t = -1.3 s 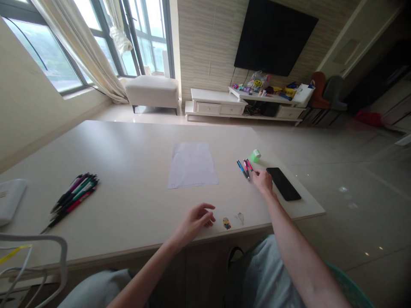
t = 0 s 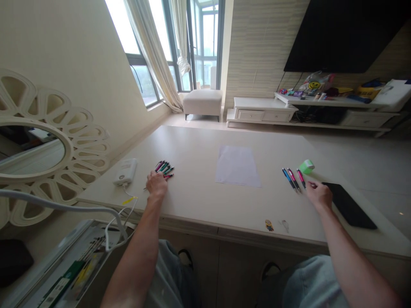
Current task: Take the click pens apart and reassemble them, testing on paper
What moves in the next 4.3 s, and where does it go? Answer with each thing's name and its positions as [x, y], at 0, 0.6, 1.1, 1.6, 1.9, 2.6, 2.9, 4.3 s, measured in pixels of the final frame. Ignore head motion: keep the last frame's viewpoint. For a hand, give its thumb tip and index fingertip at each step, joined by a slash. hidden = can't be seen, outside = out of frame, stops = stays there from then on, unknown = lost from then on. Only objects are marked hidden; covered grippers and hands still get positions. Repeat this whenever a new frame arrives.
red click pen barrel: [167, 177] [207, 166] [230, 168] [232, 168] [233, 170] [233, 188] [233, 196] [231, 188]
black pen grip and tip section: [188, 180] [221, 177] [244, 176] [247, 180] [246, 178] [242, 196] [243, 198] [244, 186]
left hand: [167, 177]/[166, 178] [208, 167]/[208, 163] [233, 170]/[231, 170] [234, 170]/[231, 171] [232, 170]/[231, 171] [224, 189]/[232, 191] [227, 196]/[229, 200] [230, 191]/[233, 191]
right hand: [308, 184]/[306, 184] [257, 178]/[246, 191] [244, 174]/[242, 185] [244, 174]/[244, 185] [242, 178]/[243, 189] [237, 193]/[236, 203] [240, 200]/[236, 202] [246, 183]/[245, 186]

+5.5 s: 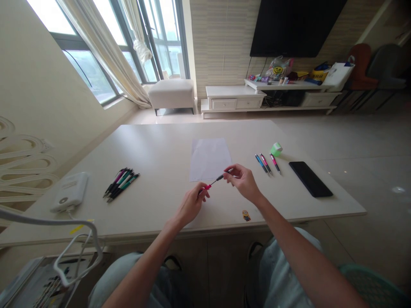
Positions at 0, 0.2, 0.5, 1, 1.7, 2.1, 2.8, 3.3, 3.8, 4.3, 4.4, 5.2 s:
red click pen barrel: [205, 189] [206, 189] [211, 191] [210, 190] [207, 188] [213, 192] [211, 197] [208, 195] [209, 194] [208, 194] [208, 196] [202, 195]
black pen grip and tip section: [222, 176] [224, 173] [225, 172] [232, 170] [233, 184] hidden hidden [233, 183] stops
thin pen ink refill: [214, 182] [215, 181] [218, 182] [213, 176] [210, 173] [216, 176] [216, 184] [213, 181] [213, 179] [211, 179] [212, 180] [226, 187]
small metal pen spring: hidden hidden hidden hidden hidden hidden [219, 178] [238, 183] [228, 184] [227, 180] [227, 181] [229, 184]
left hand: [207, 190]/[210, 192] [210, 190]/[212, 192] [216, 192]/[216, 192] [213, 190]/[214, 190] [210, 188]/[211, 188] [216, 192]/[218, 191] [216, 190]/[218, 195] [212, 189]/[215, 193] [212, 188]/[215, 191] [211, 188]/[214, 192] [212, 189]/[215, 193] [206, 184]/[209, 187]
right hand: [224, 174]/[225, 172] [226, 172]/[226, 171] [229, 168]/[226, 168] [235, 171]/[235, 170] [233, 190]/[233, 186] [228, 179]/[226, 181] [219, 178]/[218, 179] [239, 184]/[241, 187] [228, 184]/[230, 186] [225, 179]/[228, 183] [221, 179]/[221, 182] [226, 198]/[225, 199]

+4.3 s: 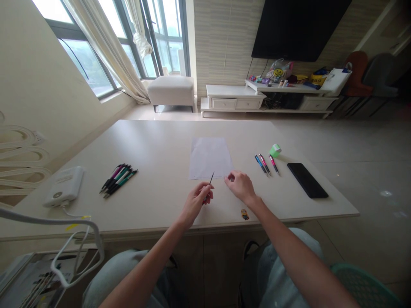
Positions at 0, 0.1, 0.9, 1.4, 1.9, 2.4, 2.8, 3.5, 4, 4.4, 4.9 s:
red click pen barrel: [207, 192] [208, 194] [202, 194] [211, 190] [215, 194] [218, 193] [218, 193] [218, 193] [217, 192] [212, 189] [196, 188]
thin pen ink refill: [211, 178] [213, 179] [225, 186] [225, 188] [226, 191] [226, 191] [226, 191] [226, 191] [226, 191] [221, 187] [224, 189]
left hand: [211, 186]/[214, 191] [212, 187]/[215, 192] [207, 183]/[209, 186] [215, 192]/[219, 191] [214, 198]/[221, 193] [185, 210]/[188, 211] [210, 251]/[213, 249] [226, 260]/[232, 257] [219, 193]/[212, 186] [215, 193]/[215, 190] [193, 185]/[193, 182]
right hand: [225, 178]/[228, 182] [221, 178]/[220, 181] [225, 197]/[224, 198] [229, 194]/[228, 193] [244, 186]/[244, 189] [256, 206]/[253, 207] [242, 234]/[240, 236] [235, 258]/[229, 259] [226, 194]/[228, 195] [228, 189]/[227, 189] [230, 192]/[229, 190]

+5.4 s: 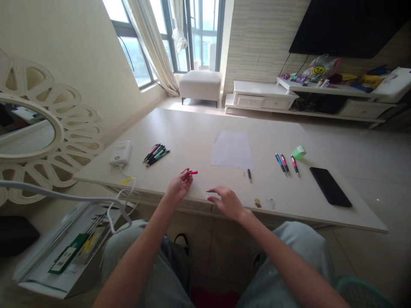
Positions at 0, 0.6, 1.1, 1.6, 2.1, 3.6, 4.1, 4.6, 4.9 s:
red click pen barrel: [191, 173] [199, 174] [224, 174] [232, 172] [230, 169] [225, 166] [220, 163] [225, 166] [228, 169]
thin pen ink refill: [229, 180] [213, 184] [242, 173] [249, 169] [249, 167] [235, 159] [225, 155] [228, 155] [236, 160]
small metal pen spring: hidden hidden hidden hidden [245, 172] [245, 172] [243, 173] [247, 156] [252, 148]
left hand: [188, 173]/[188, 170] [196, 174]/[196, 170] [221, 174]/[221, 171] [230, 171]/[230, 169] [227, 170]/[227, 166] [222, 168]/[223, 165] [216, 166]/[219, 161] [221, 170]/[224, 164] [225, 171]/[228, 166]
right hand: [209, 199]/[208, 193] [215, 186]/[212, 187] [236, 172]/[234, 174] [241, 168]/[239, 170] [251, 170]/[247, 167] [248, 170]/[249, 171] [244, 174]/[245, 172] [248, 160]/[246, 159] [251, 151]/[250, 151]

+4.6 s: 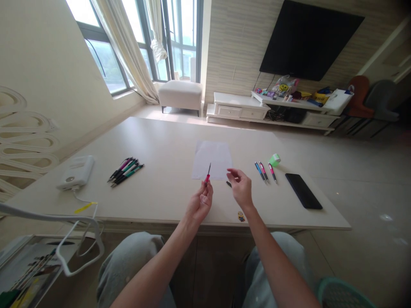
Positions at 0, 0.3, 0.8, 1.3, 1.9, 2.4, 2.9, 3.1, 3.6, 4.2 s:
red click pen barrel: [207, 181] [210, 182] [211, 183] [212, 183] [211, 182] [208, 182] [211, 181] [212, 182] [228, 189] [226, 189]
black pen grip and tip section: [229, 184] [229, 184] [229, 184] [229, 184] [232, 186] [239, 173] [235, 172] [233, 173] [237, 178] [233, 179]
thin pen ink refill: [209, 169] [217, 173] [219, 174] [222, 176] [220, 175] [217, 175] [221, 176] [222, 178] hidden hidden
left hand: [203, 185]/[206, 178] [207, 186]/[209, 180] [208, 185]/[210, 180] [209, 186]/[208, 182] [208, 186]/[207, 182] [205, 185]/[205, 182] [207, 185]/[206, 182] [208, 185]/[207, 182] [225, 194]/[225, 189] [227, 195]/[225, 191]
right hand: [229, 173]/[227, 171] [231, 165]/[230, 164] [227, 166]/[226, 166] [228, 173]/[227, 163] [233, 183]/[236, 180] [242, 173]/[241, 172] [238, 173]/[237, 169] [235, 175]/[234, 172] [238, 174]/[236, 175] [233, 177]/[235, 180]

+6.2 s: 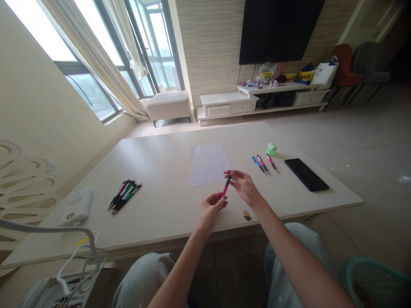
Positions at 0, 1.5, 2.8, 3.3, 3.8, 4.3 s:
red click pen barrel: [224, 192] [223, 196] [258, 172] [256, 173] [240, 171] [239, 171]
black pen grip and tip section: [229, 180] [227, 184] [243, 181] [241, 182] [228, 175] [227, 176]
left hand: [227, 198]/[225, 194] [229, 199]/[226, 198] [232, 211]/[237, 210] [231, 211]/[238, 211] [228, 203]/[229, 193] [229, 199]/[224, 186]
right hand: [233, 173]/[230, 174] [228, 175]/[225, 176] [266, 161]/[263, 174] [264, 160]/[260, 173] [235, 166]/[229, 172] [228, 172]/[224, 174]

